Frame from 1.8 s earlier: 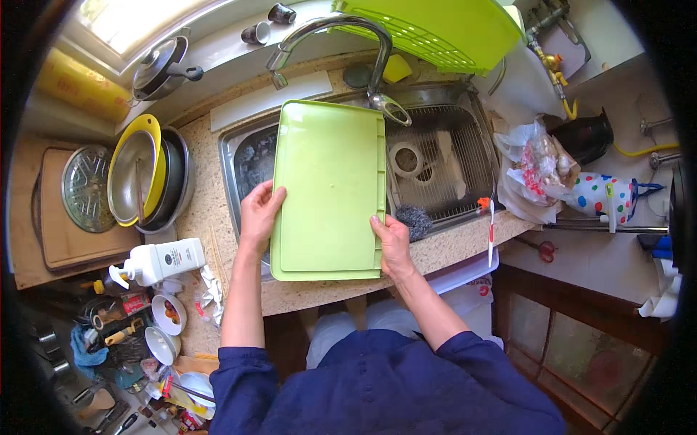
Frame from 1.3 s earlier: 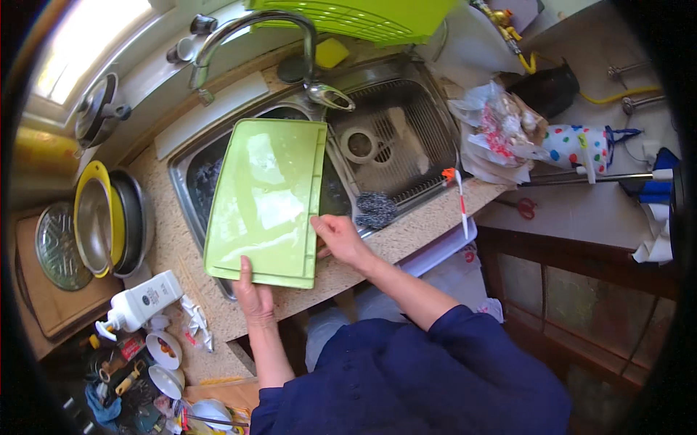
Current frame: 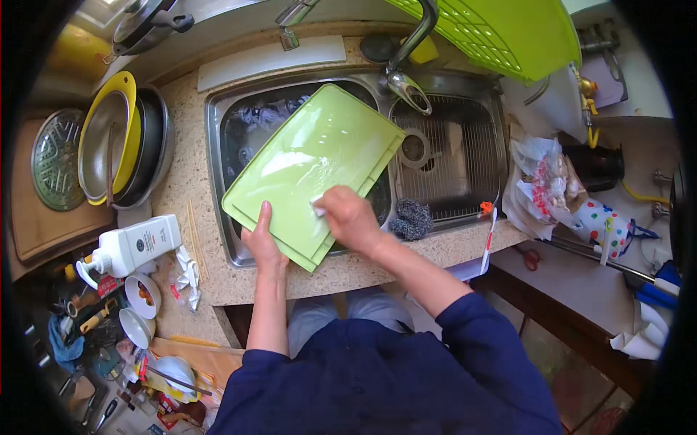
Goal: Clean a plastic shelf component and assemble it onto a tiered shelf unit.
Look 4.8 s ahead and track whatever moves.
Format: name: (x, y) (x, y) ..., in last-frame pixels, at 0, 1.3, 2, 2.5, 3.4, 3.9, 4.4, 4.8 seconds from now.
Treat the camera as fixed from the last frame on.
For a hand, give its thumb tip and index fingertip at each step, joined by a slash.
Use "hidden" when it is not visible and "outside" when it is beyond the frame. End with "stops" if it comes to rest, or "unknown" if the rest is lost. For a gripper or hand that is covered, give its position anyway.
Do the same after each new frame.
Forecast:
green plastic tray: (314, 174) (315, 178) (317, 179) (329, 173) (273, 177) (281, 171) (261, 177) (258, 181)
small white wiping wad: (318, 207) (273, 206) hidden hidden (440, 133) (443, 132) (429, 151) (416, 168)
chrome loop faucet handle: (411, 92) (411, 92) (411, 92) (411, 92) (427, 98) (424, 95) (417, 93) (417, 93)
left hand: (268, 202)/(264, 195) (232, 207)/(262, 185) (254, 194)/(271, 189) (281, 188)/(284, 183) (228, 208)/(237, 199) (234, 196)/(243, 188) (217, 209)/(226, 198) (200, 209)/(209, 198)
right hand: (360, 159)/(360, 152) (280, 201)/(279, 201) (382, 125)/(384, 125) (389, 155)/(391, 153) (442, 129)/(445, 111) (443, 121)/(444, 106) (368, 117)/(366, 111) (323, 103)/(321, 119)

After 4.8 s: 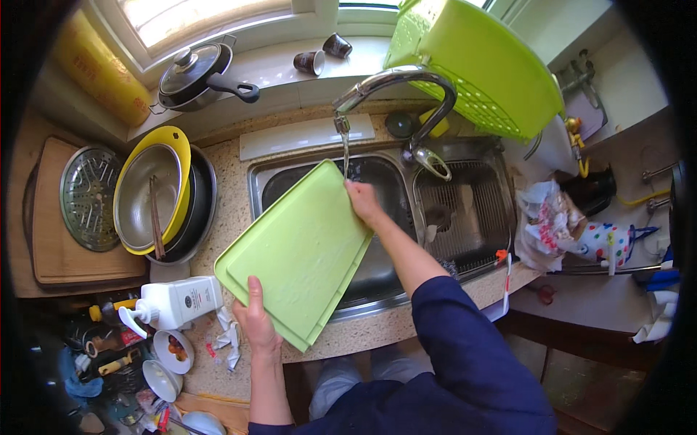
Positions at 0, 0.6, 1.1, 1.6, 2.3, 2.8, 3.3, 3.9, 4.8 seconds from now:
green plastic tray: (296, 253) (374, 189) (396, 182) (325, 193) (318, 235) (318, 219) (322, 233) (312, 202) (284, 207)
left hand: (251, 278)/(255, 268) (313, 209)/(318, 207) (321, 174)/(316, 171) (251, 202)/(247, 195) (282, 255)/(294, 248) (315, 247)/(313, 238) (314, 257)/(293, 239) (297, 229)/(288, 215) (261, 238)/(257, 223)
right hand: (345, 181)/(343, 195) (441, 148)/(435, 141) (470, 178)/(462, 173) (398, 180)/(392, 176) (306, 144)/(303, 152) (333, 145)/(329, 149) (309, 169)/(300, 162) (339, 153)/(330, 155) (355, 159)/(351, 155)

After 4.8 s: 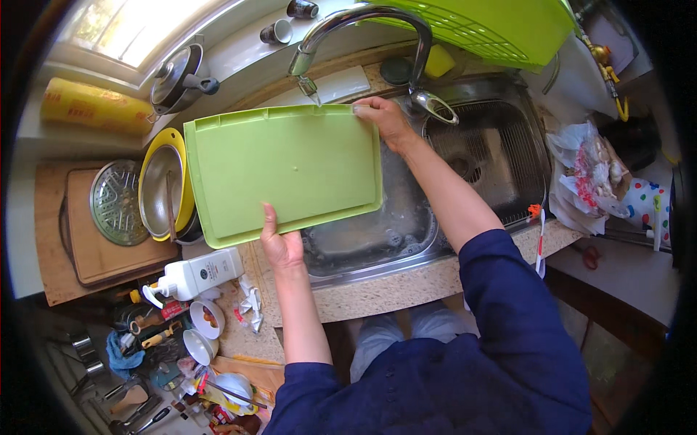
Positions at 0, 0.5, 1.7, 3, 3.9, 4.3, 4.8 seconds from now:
green plastic tray: (285, 172) (280, 186) (371, 138) (358, 159) (327, 156) (280, 184) (275, 220)
left hand: (264, 206)/(263, 191) (262, 219)/(261, 205) (305, 166)/(319, 155) (290, 196)/(297, 184) (243, 189)/(249, 176) (230, 233)/(233, 220) (232, 260)/(229, 244)
right hand: (355, 111)/(352, 108) (348, 111)/(341, 113) (472, 108)/(452, 109) (446, 152)/(445, 119) (422, 162)/(428, 135) (364, 147)/(360, 120) (387, 150)/(385, 129)

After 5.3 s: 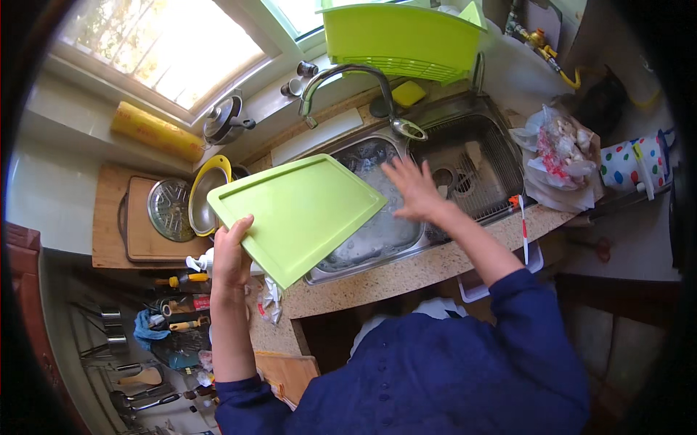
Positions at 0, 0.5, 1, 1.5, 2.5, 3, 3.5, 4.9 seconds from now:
green plastic tray: (298, 215) (383, 130) (387, 142) (391, 114) (382, 80) (390, 90) (393, 129) (342, 262)
green perforated plastic basket: (401, 41) (401, 41) (401, 41) (401, 41) (401, 41) (401, 41) (401, 41) (365, 3)
left hand: (248, 216)/(253, 208) (297, 169)/(273, 151) (350, 166)/(322, 135) (348, 158)/(319, 144) (325, 142)/(291, 132) (326, 167)/(304, 152) (332, 191)/(320, 186) (292, 301)/(291, 298)
right hand: (398, 211)/(387, 165) (408, 183)/(404, 172) (422, 175)/(418, 160) (421, 155)/(423, 146) (408, 133)/(414, 116) (398, 139)/(402, 114) (402, 159)/(403, 152) outside

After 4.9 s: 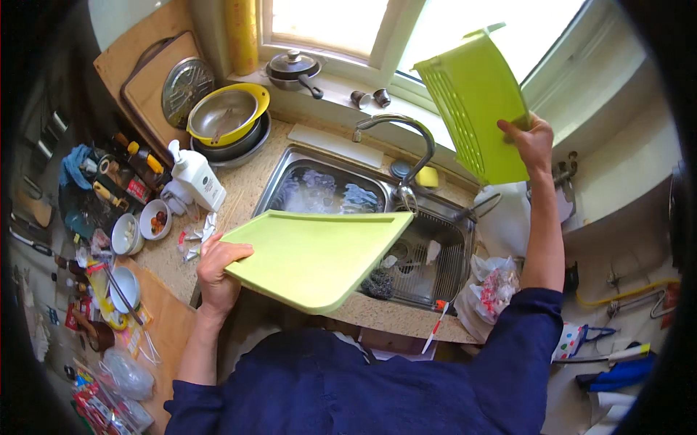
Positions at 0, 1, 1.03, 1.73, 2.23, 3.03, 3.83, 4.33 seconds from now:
green plastic tray: (314, 256) (378, 177) (386, 167) (433, 215) (425, 239) (410, 248) (411, 252) (413, 214)
green perforated plastic basket: (477, 109) (403, 205) (415, 206) (434, 218) (423, 236) (411, 245) (419, 249) (405, 211)
crumpled white paper tissue: (200, 236) (200, 236) (200, 236) (200, 236) (201, 232) (203, 218) (206, 219) (208, 191)
left hand: (245, 256)/(248, 254) (428, 188)/(424, 186) (435, 204)/(435, 198) (210, 248)/(202, 231) (196, 232)/(197, 227) (208, 228)/(201, 221) (218, 227)/(208, 215) (223, 188)/(228, 185)
right hand: (500, 124)/(503, 120) (429, 286)/(429, 287) (431, 287)/(430, 287) (460, 308)/(459, 304) (446, 324)/(445, 319) (429, 327)/(429, 324) (431, 331)/(429, 327) (412, 305)/(417, 303)

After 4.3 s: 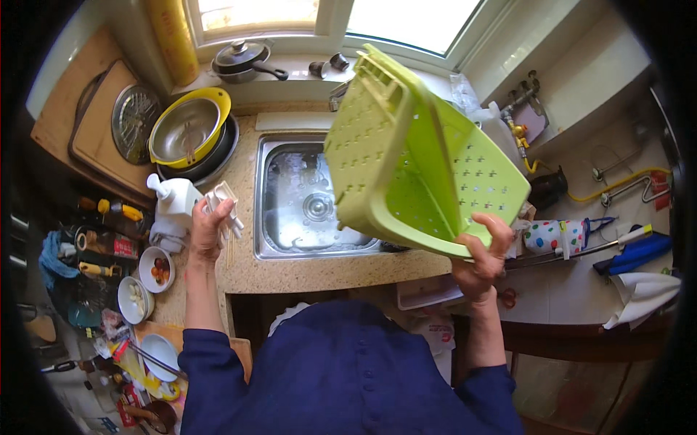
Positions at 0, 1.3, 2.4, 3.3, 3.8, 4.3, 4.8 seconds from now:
green plastic tray: (433, 163) (442, 168) (422, 201) (401, 258) (414, 282) (531, 342) (564, 331)
green perforated plastic basket: (425, 163) (429, 149) (421, 194) (413, 286) (422, 297) (512, 361) (554, 349)
crumpled white paper tissue: (224, 211) (509, 133) (486, 181) (527, 352) (560, 389) (589, 350) (604, 353)
left hand: (228, 202)/(228, 197) (490, 139)/(468, 122) (453, 166)/(437, 153) (392, 343)/(403, 311) (415, 381)/(424, 347) (577, 347)/(565, 307) (579, 344)/(580, 323)
right hand: (459, 243)/(465, 240) (378, 243)/(386, 233) (394, 262)/(388, 239) (387, 324)/(400, 313) (408, 320)/(410, 317) (491, 358)/(497, 343) (537, 352)/(541, 345)

